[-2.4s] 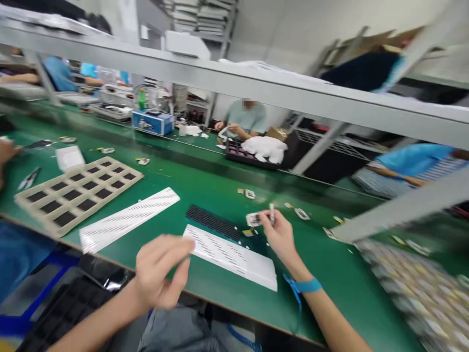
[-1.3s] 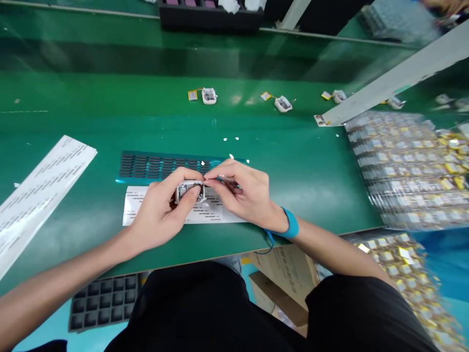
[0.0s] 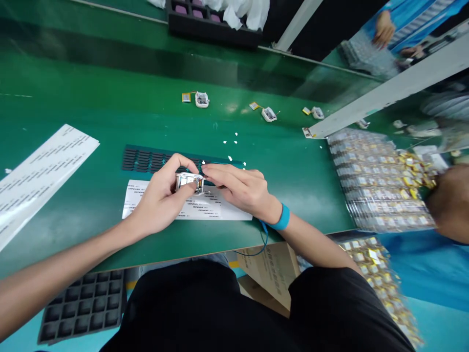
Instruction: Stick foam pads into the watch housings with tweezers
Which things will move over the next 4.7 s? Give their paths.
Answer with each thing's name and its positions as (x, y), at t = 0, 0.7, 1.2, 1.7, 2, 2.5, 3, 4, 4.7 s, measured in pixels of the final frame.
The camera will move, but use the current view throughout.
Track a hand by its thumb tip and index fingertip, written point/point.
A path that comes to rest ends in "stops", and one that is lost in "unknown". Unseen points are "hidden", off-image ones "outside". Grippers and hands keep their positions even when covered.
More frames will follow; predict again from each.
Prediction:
metal tweezers: (213, 180) (223, 190) (226, 164) (242, 164) (254, 164) (241, 164) (259, 148) (246, 161) (274, 148)
white watch housing with battery: (190, 183) (193, 197) (191, 191) (195, 193) (197, 194) (192, 189) (197, 193) (207, 201) (203, 190)
small white adhesive pad: hidden hidden hidden hidden hidden hidden (230, 176) (210, 196) hidden
left hand: (195, 182)/(194, 177) (196, 194)/(192, 191) (192, 190)/(207, 186) (184, 196)/(203, 196) (193, 190)/(204, 190) (193, 204)/(208, 207) (199, 206)/(214, 207) (213, 212)/(226, 203) (203, 188)/(217, 174)
right hand: (216, 175)/(202, 175) (206, 189)/(195, 184) (208, 173)/(207, 170) (221, 160)/(208, 162) (247, 153)/(238, 186) (228, 159)/(231, 181) (257, 137)/(249, 154) (227, 164)/(228, 181) (250, 150)/(241, 165)

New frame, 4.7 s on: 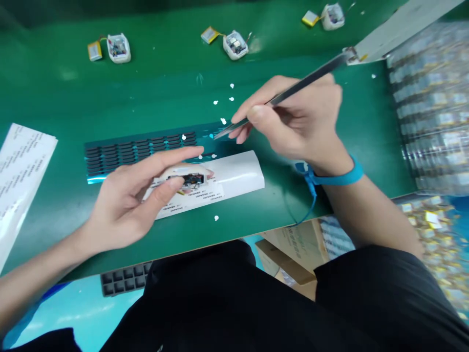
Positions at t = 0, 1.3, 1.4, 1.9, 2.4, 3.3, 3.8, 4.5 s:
metal tweezers: (282, 96) (230, 126) (230, 148) (227, 195) (227, 200) (241, 166) (244, 161) (229, 157)
white watch housing with battery: (186, 179) (139, 117) (150, 130) (154, 145) (155, 149) (156, 145) (36, 32) (7, 38)
thin black foam pad: hidden (179, 99) (178, 125) (166, 160) (167, 163) hidden hidden hidden
left hand: (184, 177)/(202, 154) (149, 125)/(150, 133) (156, 137)/(151, 141) (162, 146)/(145, 158) (171, 153)/(145, 167) (173, 148)/(159, 129) (86, 57)/(18, 27) unknown
right hand: (241, 110)/(233, 135) (216, 129)/(189, 122) (219, 141)/(190, 144) (199, 184)/(181, 179) (202, 192)/(181, 183) (202, 167)/(179, 166) (210, 157)/(184, 155) (206, 151)/(185, 144)

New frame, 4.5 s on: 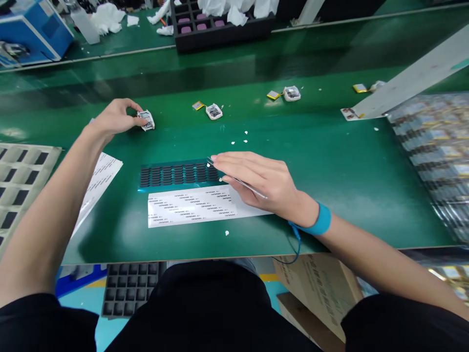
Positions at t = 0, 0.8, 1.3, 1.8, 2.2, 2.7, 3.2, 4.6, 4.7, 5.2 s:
metal tweezers: (240, 182) (235, 194) (232, 203) (234, 196) (239, 203) (237, 204) (226, 198) (259, 164) (269, 149) (245, 168)
white watch housing with battery: (131, 112) (117, 126) (117, 126) (117, 126) (117, 126) hidden hidden hidden hidden hidden
white watch housing with battery: hidden (205, 180) (201, 185) (203, 193) (203, 195) (203, 193) (205, 191) (211, 204) (215, 208) (215, 205)
right hand: (223, 176)/(209, 170) (214, 184)/(214, 176) (215, 186)/(210, 184) (222, 181)/(214, 184) (220, 188)/(212, 188) (227, 185)/(209, 186) (231, 176)/(214, 175) (236, 164)/(220, 181) (255, 143)/(241, 172) (228, 179)/(234, 195)

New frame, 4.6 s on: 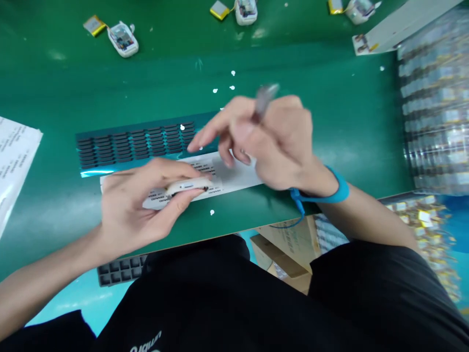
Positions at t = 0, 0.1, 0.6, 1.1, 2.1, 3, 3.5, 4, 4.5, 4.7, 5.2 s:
metal tweezers: (256, 117) (276, 87) (233, 128) (264, 82) (242, 103) (230, 94) (230, 100) (243, 103) (240, 186) (227, 187) (224, 197)
white watch housing with battery: (189, 187) (195, 190) (197, 182) (186, 176) (196, 181) (185, 152) (186, 154) (188, 176) (129, 113) (128, 124) (129, 137)
small white adhesive pad: hidden hidden hidden (213, 156) (189, 178) hidden hidden hidden hidden hidden hidden
thin black foam pad: hidden hidden hidden hidden hidden (188, 124) (187, 125) (184, 95) (165, 132) (159, 143) (160, 156)
left hand: (200, 188)/(202, 175) (200, 191)/(211, 186) (193, 183)/(209, 177) (193, 172)/(200, 167) (203, 191)/(215, 171) (178, 152)/(189, 153) (177, 153)/(188, 155) (169, 153)/(192, 160) (144, 115)/(145, 120) (153, 129)/(130, 140) (153, 142)/(131, 153)
right hand: (222, 120)/(199, 150) (256, 75)/(228, 133) (211, 146)/(218, 165) unknown

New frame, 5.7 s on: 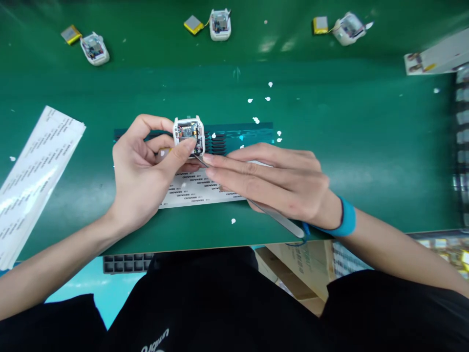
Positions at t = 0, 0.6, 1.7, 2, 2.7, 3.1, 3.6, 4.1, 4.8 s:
metal tweezers: (253, 199) (269, 198) (269, 204) (295, 204) (251, 192) (249, 194) (261, 201) (247, 191) (233, 201)
white watch housing with battery: (189, 137) (189, 140) (37, 53) outside stops
white watch housing with battery: (95, 49) (95, 49) (95, 49) (78, 24) (212, 166) (206, 163) (215, 179) (214, 176) (211, 176)
left hand: (198, 144)/(177, 132) (205, 146)/(175, 136) (97, 58)/(50, 40) (137, 43)/(88, 40) (214, 165)/(221, 151) (210, 161)/(216, 150) (224, 177)/(230, 170) (224, 176)/(219, 162) (218, 173)/(209, 170)
right hand: (233, 183)/(206, 184) (230, 179)/(210, 181) (239, 175)/(220, 180) (254, 188)/(234, 180) (217, 174)/(219, 160) (226, 166)/(216, 162) (244, 162)/(225, 163) (240, 155)/(221, 150) (243, 170)/(213, 156)

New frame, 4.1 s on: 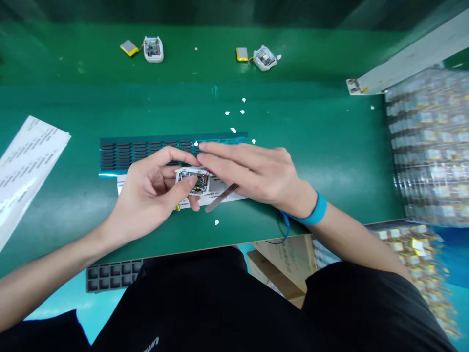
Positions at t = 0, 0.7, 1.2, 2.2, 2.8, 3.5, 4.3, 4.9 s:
metal tweezers: (226, 194) (214, 203) (234, 167) (240, 153) (267, 120) (258, 136) (262, 137) (250, 118)
white watch housing with battery: (193, 181) (191, 180) (196, 187) (206, 192) (199, 189) (209, 196) (206, 196) (211, 195)
small white adhesive pad: hidden hidden hidden hidden (223, 174) (206, 194) (205, 192) hidden
left hand: (204, 180)/(199, 168) (199, 178)/(191, 176) (203, 188)/(193, 181) (206, 192)/(210, 189) (207, 186)/(209, 182) (221, 207)/(217, 190) (212, 195)/(213, 188) (203, 193)/(217, 194)
right hand: (218, 161)/(201, 157) (221, 175)/(195, 163) (194, 174)/(204, 179) (220, 166)/(221, 181) (246, 113)/(242, 143) (210, 159)/(224, 178) (210, 164)/(213, 186) (218, 125)/(225, 151)

